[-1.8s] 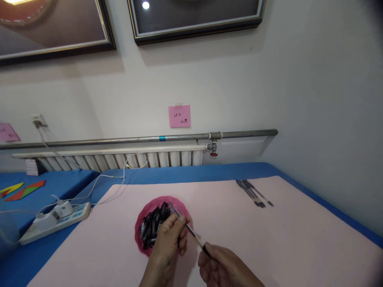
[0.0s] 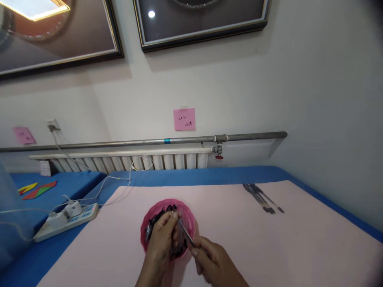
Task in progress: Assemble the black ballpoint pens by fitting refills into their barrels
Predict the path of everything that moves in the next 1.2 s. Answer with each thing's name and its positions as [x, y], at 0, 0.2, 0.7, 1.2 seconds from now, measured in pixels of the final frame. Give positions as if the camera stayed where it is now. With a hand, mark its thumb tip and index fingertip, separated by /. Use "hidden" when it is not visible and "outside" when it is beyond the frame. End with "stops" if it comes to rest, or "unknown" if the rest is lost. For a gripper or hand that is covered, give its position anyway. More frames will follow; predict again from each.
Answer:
clear-barrel ballpoint pen: [187, 234] [181, 241] [182, 225] hidden
left hand: [177, 210]/[179, 215] [156, 205]/[157, 212] [153, 204]/[155, 215] [161, 212]/[161, 208]
right hand: [192, 246]/[193, 257] [191, 254]/[194, 266] [188, 227]/[184, 233] [223, 218]/[219, 217]

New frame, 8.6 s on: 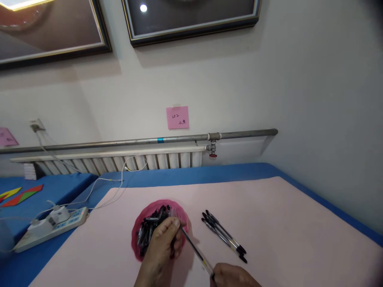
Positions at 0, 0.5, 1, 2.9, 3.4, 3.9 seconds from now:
clear-barrel ballpoint pen: [196, 250] [196, 250] [196, 245] [204, 242] [152, 223] hidden
left hand: [181, 217]/[184, 223] [179, 216]/[182, 223] [179, 216]/[181, 222] [221, 243]/[217, 252] [162, 215]/[161, 216] [149, 212]/[149, 207]

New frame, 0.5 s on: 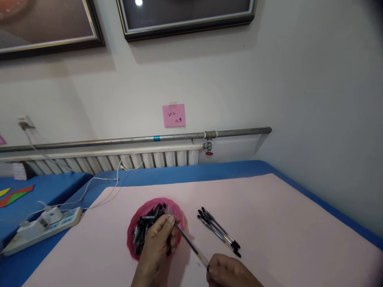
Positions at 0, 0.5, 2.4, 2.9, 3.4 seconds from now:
clear-barrel ballpoint pen: [192, 246] [192, 242] [199, 239] [148, 222] hidden
left hand: [175, 214]/[178, 221] [175, 214]/[177, 219] [216, 239]/[212, 248] [158, 213]/[157, 214] [145, 211]/[146, 206]

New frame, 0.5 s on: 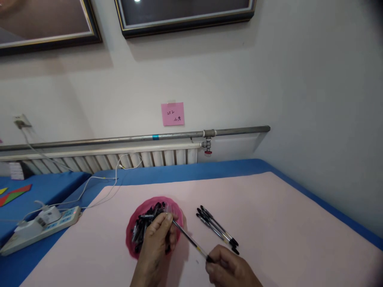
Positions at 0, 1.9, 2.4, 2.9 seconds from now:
clear-barrel ballpoint pen: [190, 240] [198, 236] [147, 220] hidden
left hand: [173, 212]/[176, 218] [214, 236]/[210, 246] [157, 212]/[156, 212] [144, 209]/[144, 205]

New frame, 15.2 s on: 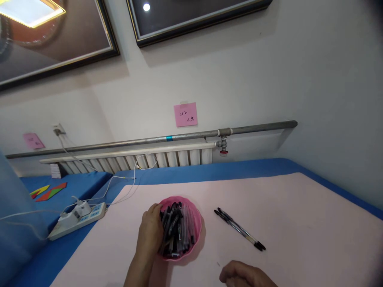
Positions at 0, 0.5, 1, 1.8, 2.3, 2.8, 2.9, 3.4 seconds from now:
black ballpoint pen: hidden hidden hidden [233, 228] [210, 239] stops
black pen cap: hidden hidden hidden [218, 215] [197, 216] [152, 208] hidden hidden
left hand: [157, 217]/[164, 208] [160, 214]/[162, 214] [167, 212]/[173, 212] [175, 216]/[180, 214] [192, 214]/[197, 214] [158, 207]/[162, 213] [157, 210]/[159, 211] [189, 212]/[193, 217]

